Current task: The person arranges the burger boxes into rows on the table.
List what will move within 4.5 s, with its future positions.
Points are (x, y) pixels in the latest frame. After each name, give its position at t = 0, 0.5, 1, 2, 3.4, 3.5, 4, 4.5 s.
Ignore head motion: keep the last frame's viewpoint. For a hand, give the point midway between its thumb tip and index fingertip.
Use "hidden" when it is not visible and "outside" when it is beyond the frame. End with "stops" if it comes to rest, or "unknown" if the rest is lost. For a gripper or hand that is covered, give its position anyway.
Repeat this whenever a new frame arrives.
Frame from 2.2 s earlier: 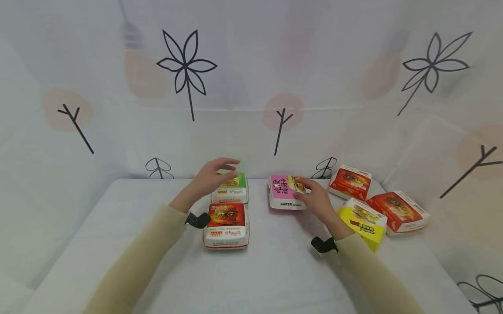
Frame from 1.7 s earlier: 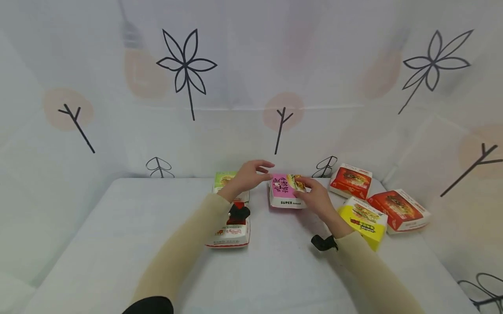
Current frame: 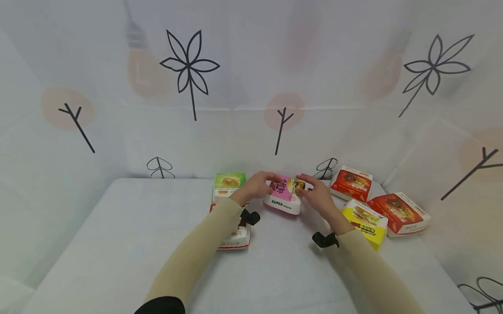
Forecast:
right hand: (303, 183) (303, 187) (302, 188) (301, 192) (316, 193) (323, 192) (374, 200) (380, 220)

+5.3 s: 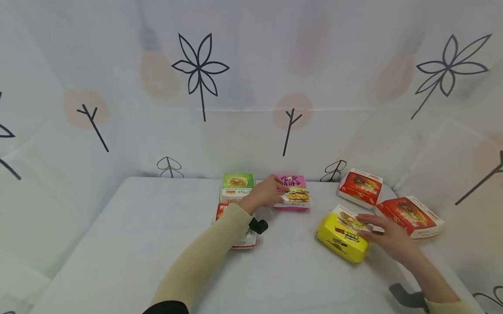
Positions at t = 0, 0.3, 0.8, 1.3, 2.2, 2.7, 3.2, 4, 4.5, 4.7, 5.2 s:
yellow burger box: (344, 234) (330, 236) (311, 236) (301, 235) stops
left hand: (295, 196) (294, 196) (295, 194) (295, 192) (298, 233) (295, 233) (292, 227) (300, 227) stops
right hand: (364, 227) (348, 228) (328, 227) (318, 225) (314, 224) (318, 223) (320, 225) (320, 228) (323, 228) (322, 220) (313, 224)

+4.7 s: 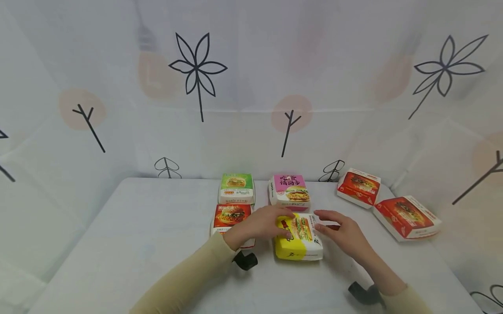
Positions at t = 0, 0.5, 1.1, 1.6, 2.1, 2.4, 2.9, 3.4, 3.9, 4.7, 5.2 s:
left hand: (301, 228) (302, 227) (294, 232) (292, 227) (292, 223) (294, 225) (300, 226) (302, 226) stops
right hand: (321, 221) (312, 224) (313, 225) (316, 225) (315, 227) (316, 228) (315, 229) (314, 228) (320, 228) (374, 189) (389, 179)

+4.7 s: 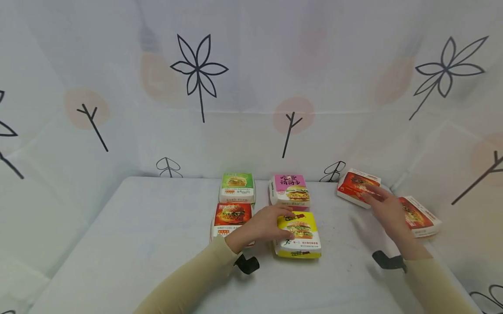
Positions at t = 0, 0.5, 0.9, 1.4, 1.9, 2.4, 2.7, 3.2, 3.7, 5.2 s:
red and white burger box: (359, 188) (358, 188) (359, 188) (349, 190) (342, 194) stops
left hand: (303, 228) (302, 229) (302, 229) (301, 229) (303, 229) (310, 213) (323, 198) (339, 191) (343, 193) (339, 193)
right hand: (374, 189) (390, 179) (381, 180) (368, 185) (362, 189) stops

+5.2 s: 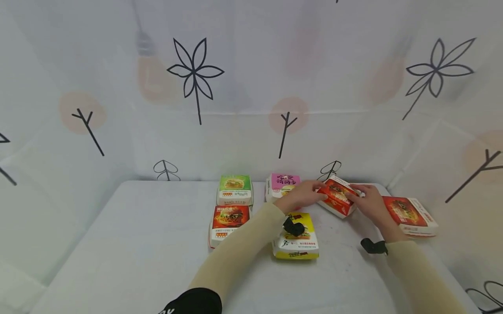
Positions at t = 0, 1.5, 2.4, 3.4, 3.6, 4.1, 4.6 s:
right hand: (356, 190) (361, 193) (355, 197) stops

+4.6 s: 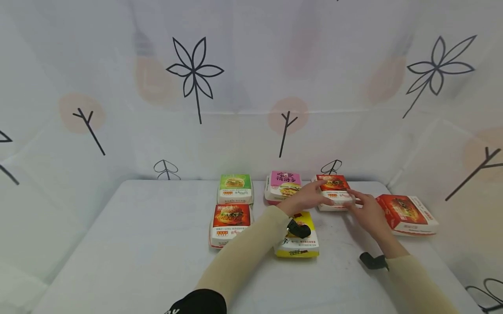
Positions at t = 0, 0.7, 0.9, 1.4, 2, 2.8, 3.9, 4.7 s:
red and white burger box: (407, 215) (407, 215) (407, 215) (402, 215) (394, 221) (368, 234) (361, 235) (359, 236)
left hand: (339, 193) (335, 193) (337, 199) (313, 196) (302, 197) (319, 204) (366, 239) (364, 237)
right hand: (354, 197) (376, 196) (394, 195) (422, 208) (411, 216) (391, 227) (378, 227) (385, 229)

